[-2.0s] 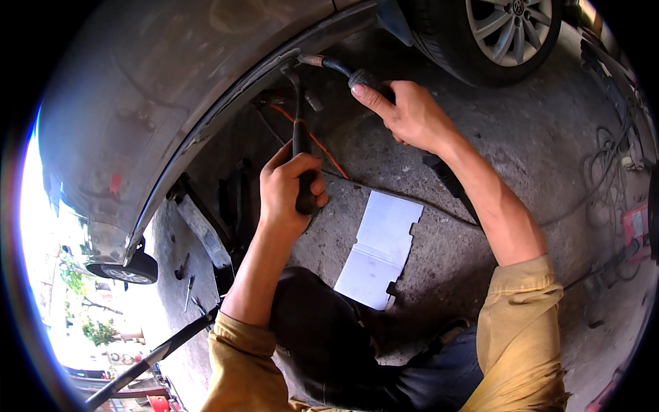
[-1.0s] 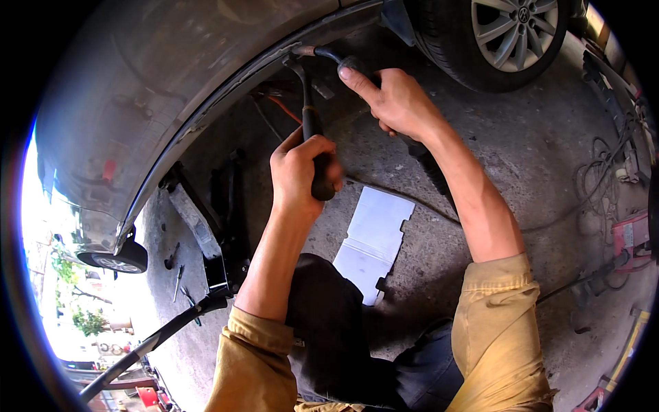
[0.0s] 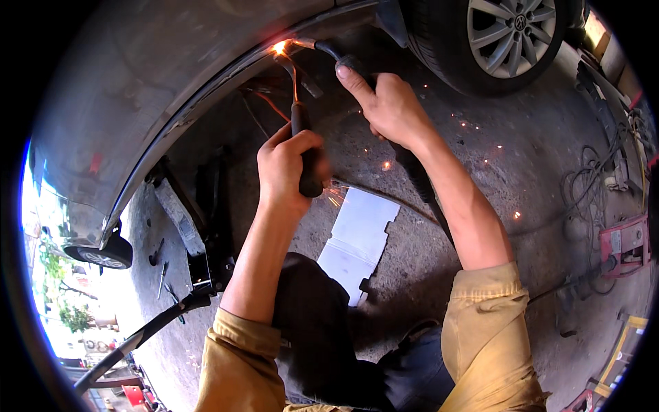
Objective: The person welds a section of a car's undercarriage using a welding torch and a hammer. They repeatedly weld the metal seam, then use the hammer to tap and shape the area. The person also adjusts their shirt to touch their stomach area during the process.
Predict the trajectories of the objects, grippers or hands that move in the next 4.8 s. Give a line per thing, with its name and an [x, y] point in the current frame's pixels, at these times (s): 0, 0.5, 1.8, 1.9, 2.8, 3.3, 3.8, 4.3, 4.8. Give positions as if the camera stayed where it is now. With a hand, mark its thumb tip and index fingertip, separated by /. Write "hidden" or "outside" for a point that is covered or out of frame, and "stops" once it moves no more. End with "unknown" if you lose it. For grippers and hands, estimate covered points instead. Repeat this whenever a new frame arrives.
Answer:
black welding torch: [354, 69] [338, 77] [331, 74] [331, 72] [341, 77] [336, 77] [332, 74] [333, 77] [346, 72]
right hand: [337, 72]/[372, 112] [321, 80]/[354, 113] [314, 79]/[352, 112] [314, 78]/[354, 114] [322, 81]/[359, 115] [319, 84]/[352, 118] [315, 81]/[344, 111] [316, 80]/[351, 116] [329, 75]/[363, 114]

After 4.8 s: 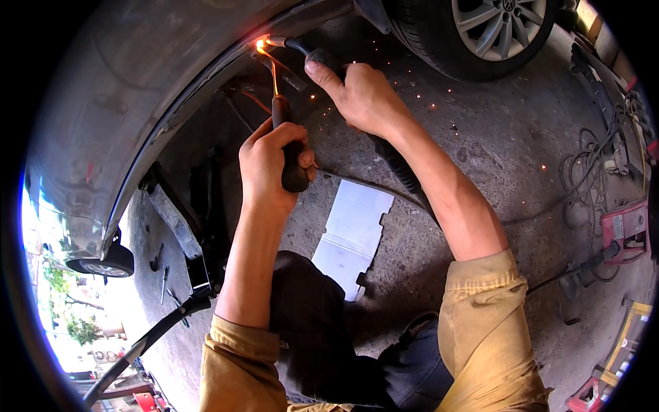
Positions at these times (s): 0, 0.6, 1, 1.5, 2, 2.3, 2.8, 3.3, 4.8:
hammer with black and orange handle: [283, 118] [273, 122] [255, 133] [237, 141] [234, 144] [233, 149] [233, 145] [235, 145] [244, 144]
black welding torch: [325, 63] [332, 64] [337, 72] [337, 81] [333, 89] [333, 90] [330, 93] [328, 92] [324, 93]
left hand: [298, 129]/[298, 129] [285, 135]/[285, 134] [261, 160]/[265, 153] [234, 167]/[239, 158] [233, 167]/[237, 154] [237, 176]/[242, 161] [240, 172]/[244, 155] [243, 170]/[247, 147] [255, 170]/[255, 161]
right hand: [306, 68]/[346, 105] [315, 71]/[352, 105] [319, 78]/[364, 108] [318, 87]/[365, 116] [315, 95]/[359, 122] [315, 95]/[357, 121] [312, 100]/[359, 125] [310, 100]/[355, 122] [308, 103]/[350, 121]

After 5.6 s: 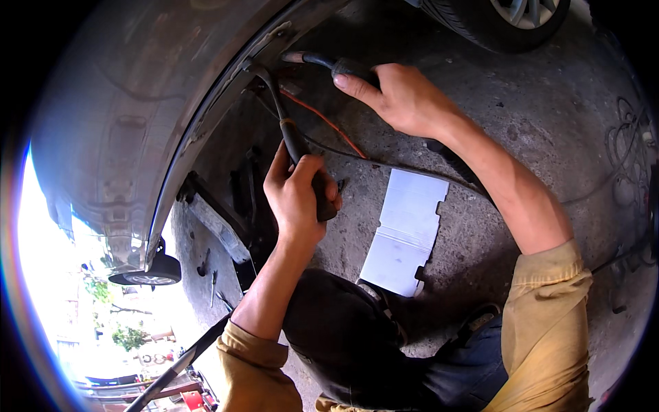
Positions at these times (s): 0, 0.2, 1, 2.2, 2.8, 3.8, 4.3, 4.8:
hammer with black and orange handle: [295, 138] [302, 133] [310, 127] [320, 129] [320, 131] [321, 135] [321, 133] [314, 123]
black welding torch: [353, 72] [334, 74] [317, 89] [308, 87] [307, 86] [304, 89] [311, 92] [326, 86]
left hand: [317, 158]/[314, 144] [328, 149]/[324, 142] [338, 137]/[335, 131] [346, 122]/[333, 113] [343, 117]/[334, 115] [339, 111]/[338, 113] [339, 112]/[329, 111] [340, 127]/[338, 124]
right hand: [337, 86]/[387, 106] [315, 88]/[364, 106] [306, 104]/[352, 107] [301, 107]/[346, 106] [299, 105]/[345, 106] [293, 107]/[343, 106] [304, 112]/[348, 110] [318, 104]/[362, 104]

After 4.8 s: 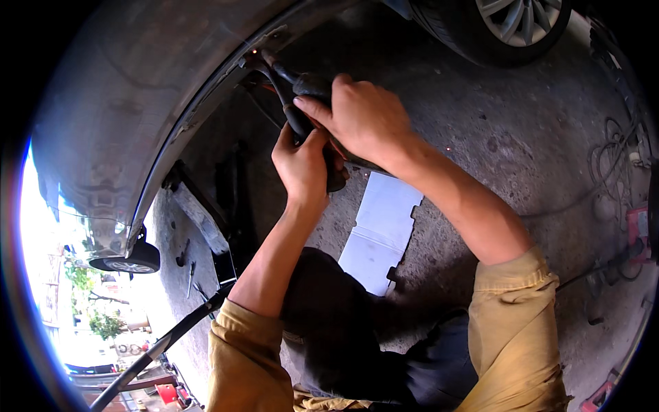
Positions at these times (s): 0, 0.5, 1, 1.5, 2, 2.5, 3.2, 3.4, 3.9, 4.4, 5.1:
hammer with black and orange handle: [299, 122] [304, 134] [294, 126] [272, 156] [271, 137] [264, 152] [263, 148] [264, 147] [261, 148] [265, 147] [268, 144]
black welding torch: [313, 89] [371, 62] [363, 70] [331, 102] [338, 86] [327, 101] [317, 108] [318, 108] [315, 113] [301, 103] [277, 103]
left hand: [323, 127]/[321, 125] [323, 158]/[320, 145] [312, 133]/[309, 134] [293, 179]/[290, 169] [295, 151]/[287, 133] [286, 166]/[281, 148] [284, 168]/[280, 154] [285, 166]/[281, 152] [282, 167]/[279, 157] [285, 162]/[281, 154] [289, 157]/[285, 150]
right hand: [304, 105]/[345, 107] [355, 73]/[397, 87] [347, 83]/[389, 91] [320, 114]/[361, 120] [326, 94]/[344, 90] [316, 115]/[355, 122] [305, 123]/[350, 126] [306, 122]/[350, 126] [302, 128]/[346, 128] [289, 118]/[335, 122] [268, 119]/[311, 115]

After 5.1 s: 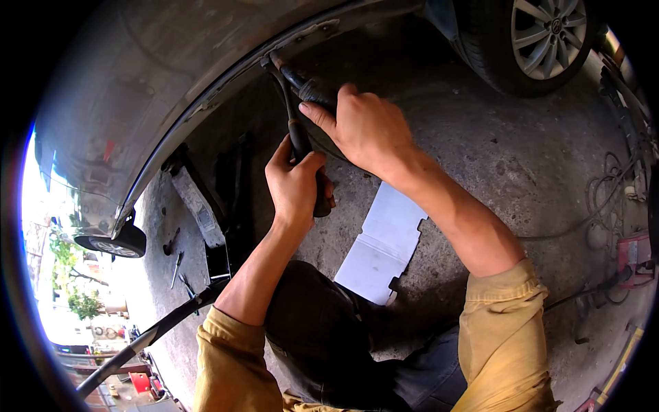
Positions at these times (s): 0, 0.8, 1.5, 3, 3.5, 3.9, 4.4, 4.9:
left hand: [321, 153]/[315, 145] [323, 149]/[320, 142] [324, 145]/[322, 138] [327, 140]/[326, 134] [325, 140]/[324, 135] [326, 139]/[324, 135] [325, 139]/[324, 135] [328, 144]/[324, 144]

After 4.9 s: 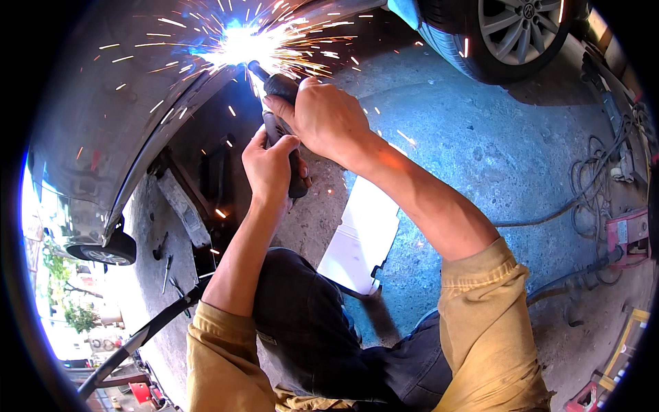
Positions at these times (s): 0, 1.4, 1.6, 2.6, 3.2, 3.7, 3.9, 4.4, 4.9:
hammer with black and orange handle: [275, 126] [274, 125] [273, 125] [272, 126] [270, 131] [278, 133] [283, 124] [271, 131] [235, 158]
black welding torch: [282, 89] [291, 86] [288, 84] [305, 84] [331, 80] [341, 79] [340, 78] [333, 96] [294, 121]
left hand: [296, 136]/[293, 137] [295, 137]/[292, 133] [295, 136]/[292, 134] [295, 136]/[289, 137] [288, 145]/[284, 147] [297, 152]/[294, 147] [299, 142]/[296, 138] [289, 142]/[287, 142] [255, 178]/[249, 162]
right hand: [267, 103]/[309, 105] [277, 96]/[311, 114] [274, 96]/[311, 112] [290, 96]/[326, 106] [315, 90]/[351, 101] [325, 89]/[360, 101] [325, 88]/[358, 100] [321, 105]/[354, 112] [285, 128]/[316, 133]

